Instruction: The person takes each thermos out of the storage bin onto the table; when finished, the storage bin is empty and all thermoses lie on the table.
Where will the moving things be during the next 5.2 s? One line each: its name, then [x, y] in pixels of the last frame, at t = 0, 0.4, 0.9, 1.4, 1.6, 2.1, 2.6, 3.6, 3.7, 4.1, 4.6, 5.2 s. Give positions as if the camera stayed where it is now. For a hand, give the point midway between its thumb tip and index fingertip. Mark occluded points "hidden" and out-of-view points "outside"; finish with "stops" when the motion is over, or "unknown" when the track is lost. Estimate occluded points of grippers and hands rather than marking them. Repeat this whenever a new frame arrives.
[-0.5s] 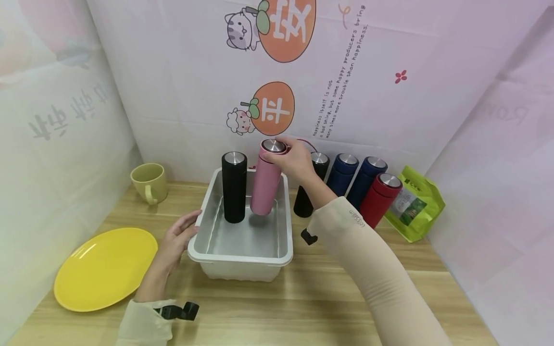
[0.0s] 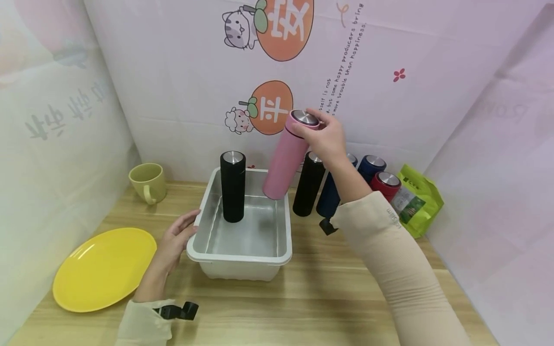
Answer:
pink thermos: [287, 157] [314, 156] [335, 176] [342, 192] [343, 197] [341, 205] [343, 205] [353, 201] stops
right hand: [305, 118] [333, 114] [353, 134] [360, 156] [359, 163] [356, 174] [358, 175] [302, 139] [294, 137] [258, 142] [239, 156] [237, 158]

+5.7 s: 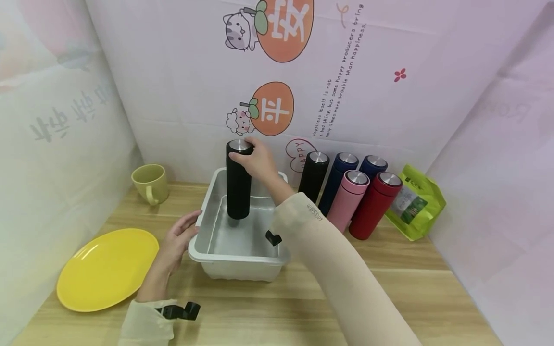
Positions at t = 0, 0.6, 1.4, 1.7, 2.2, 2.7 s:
black thermos: [239, 181] [262, 158] [318, 169] [324, 182] [319, 195] [316, 202]
right hand: [243, 145] [272, 115] [337, 126] [341, 144] [334, 163] [329, 172]

